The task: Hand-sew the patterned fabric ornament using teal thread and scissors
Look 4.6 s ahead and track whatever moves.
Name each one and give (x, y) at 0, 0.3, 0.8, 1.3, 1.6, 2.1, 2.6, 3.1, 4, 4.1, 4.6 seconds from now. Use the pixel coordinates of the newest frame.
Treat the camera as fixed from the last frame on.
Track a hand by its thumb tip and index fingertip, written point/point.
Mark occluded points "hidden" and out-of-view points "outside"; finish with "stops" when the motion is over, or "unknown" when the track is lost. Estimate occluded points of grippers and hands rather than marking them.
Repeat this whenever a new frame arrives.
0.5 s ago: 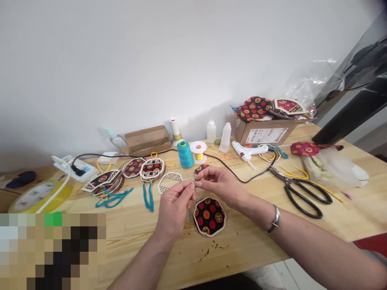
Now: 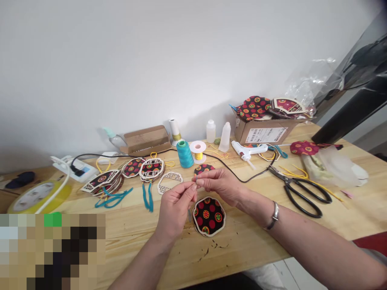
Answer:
length of teal thread: (195, 184) (195, 184) (197, 186) (198, 186) (200, 185) (196, 175) (201, 173) (196, 195) (195, 212) (195, 213) (196, 216)
left hand: (196, 186)/(199, 193) (197, 186)/(200, 192) (199, 187)/(200, 200) (199, 188)/(203, 196) (201, 188)/(204, 197) (188, 180)/(193, 182) (191, 183)/(194, 181) (200, 184)/(199, 197) (197, 183)/(200, 185) stops
right hand: (196, 184)/(194, 179) (197, 183)/(194, 179) (197, 187)/(194, 181) (198, 184)/(199, 184) (200, 179)/(202, 181) (220, 155)/(220, 162) (217, 155)/(218, 160) (199, 193)/(202, 198) (208, 234)/(210, 244) (208, 238)/(209, 248) (210, 253)/(206, 259)

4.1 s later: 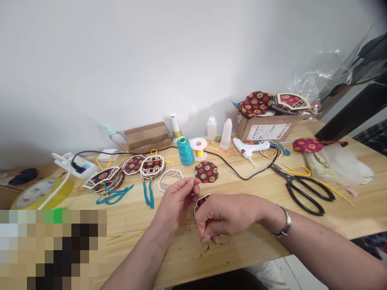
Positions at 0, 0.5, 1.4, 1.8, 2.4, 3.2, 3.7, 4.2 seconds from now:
length of teal thread: (195, 210) (197, 213) (202, 225) (202, 224) (203, 225) (196, 225) stops
left hand: (197, 180)/(200, 182) (198, 181)/(200, 184) (205, 187)/(206, 198) (204, 186)/(208, 192) (203, 185)/(205, 188) (199, 181)/(200, 183) stops
right hand: (208, 235)/(210, 244) (210, 250)/(207, 255) (200, 189)/(196, 184) (199, 182)/(203, 187) (201, 179)/(202, 183) (306, 191)/(306, 193) (310, 195)/(312, 190) unknown

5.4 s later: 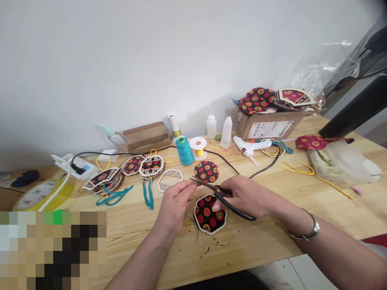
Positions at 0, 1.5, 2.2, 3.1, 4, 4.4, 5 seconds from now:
large black-handled scissors: (223, 199) (318, 206) (318, 193) stops
left hand: (201, 183)/(202, 180) (170, 168)/(193, 178) (169, 170)/(199, 179) (176, 172)/(205, 192) (204, 187)/(208, 188) (201, 184)/(204, 190) (197, 181)/(200, 186)
right hand: (213, 204)/(229, 205) (308, 208)/(316, 205) (281, 176)/(280, 176) (203, 188)/(198, 190) (206, 181)/(207, 186) (214, 166)/(214, 170) (220, 181)/(221, 184)

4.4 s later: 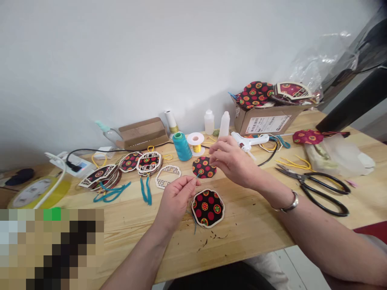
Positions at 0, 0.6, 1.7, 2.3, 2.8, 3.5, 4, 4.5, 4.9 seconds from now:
length of teal thread: (193, 219) (193, 220) (192, 220) (192, 218) (191, 217) (190, 213) (186, 205) (192, 188) (195, 185)
left hand: (198, 179)/(201, 185) (194, 176)/(197, 182) (193, 176)/(196, 179) (188, 173)/(190, 174) (191, 175)/(192, 177) (187, 173)/(187, 174) (178, 169)/(181, 169) (194, 176)/(197, 183) (194, 177)/(199, 182)
right hand: (211, 161)/(211, 166) (217, 176)/(218, 180) (200, 176)/(198, 179) (201, 174)/(200, 177) (200, 172)/(200, 177) (205, 160)/(205, 165) (206, 161)/(206, 166) (197, 179)/(198, 186) (197, 173)/(197, 176)

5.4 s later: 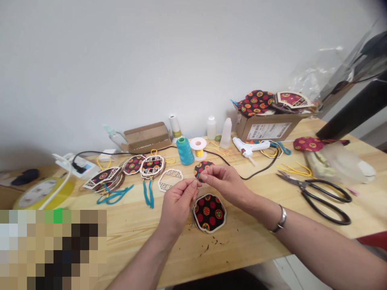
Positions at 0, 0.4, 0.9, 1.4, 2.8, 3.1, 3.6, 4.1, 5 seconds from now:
length of teal thread: (198, 188) (199, 187) (200, 190) (203, 180) (196, 201) (197, 204) (198, 209) (196, 208) (204, 217)
left hand: (197, 181)/(201, 186) (198, 183)/(202, 187) (202, 185)/(203, 196) (201, 184)/(205, 184) (199, 181)/(202, 184) (198, 181)/(203, 184) (199, 182)/(204, 185) (197, 181)/(201, 185) (206, 187)/(208, 194)
right hand: (200, 176)/(200, 181) (201, 176)/(197, 179) (199, 184)/(198, 179) (209, 169)/(209, 174) (205, 222)/(205, 232) (206, 229)/(204, 240) (207, 236)/(207, 246) (207, 234)/(207, 244) (202, 182)/(204, 188)

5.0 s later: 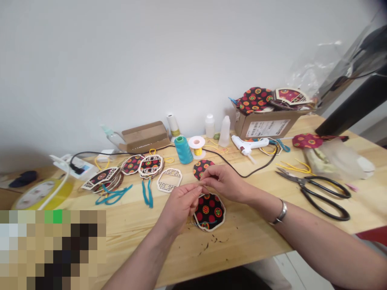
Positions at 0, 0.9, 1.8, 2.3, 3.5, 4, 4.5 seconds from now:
large black-handled scissors: (313, 188) (308, 189) (334, 197) hidden (312, 190) (280, 200) (236, 215)
length of teal thread: (203, 216) (200, 219) (176, 216) (168, 228) (187, 238) stops
left hand: (204, 185)/(207, 192) (197, 179)/(201, 183) (174, 171)/(181, 175) (164, 178)/(175, 180) (186, 192)/(191, 197) (191, 190)/(196, 196) (188, 197)/(194, 202)
right hand: (201, 180)/(203, 187) (302, 190)/(300, 187) (188, 107)/(174, 129) (193, 19)/(168, 75) (312, 197)/(309, 190) unknown

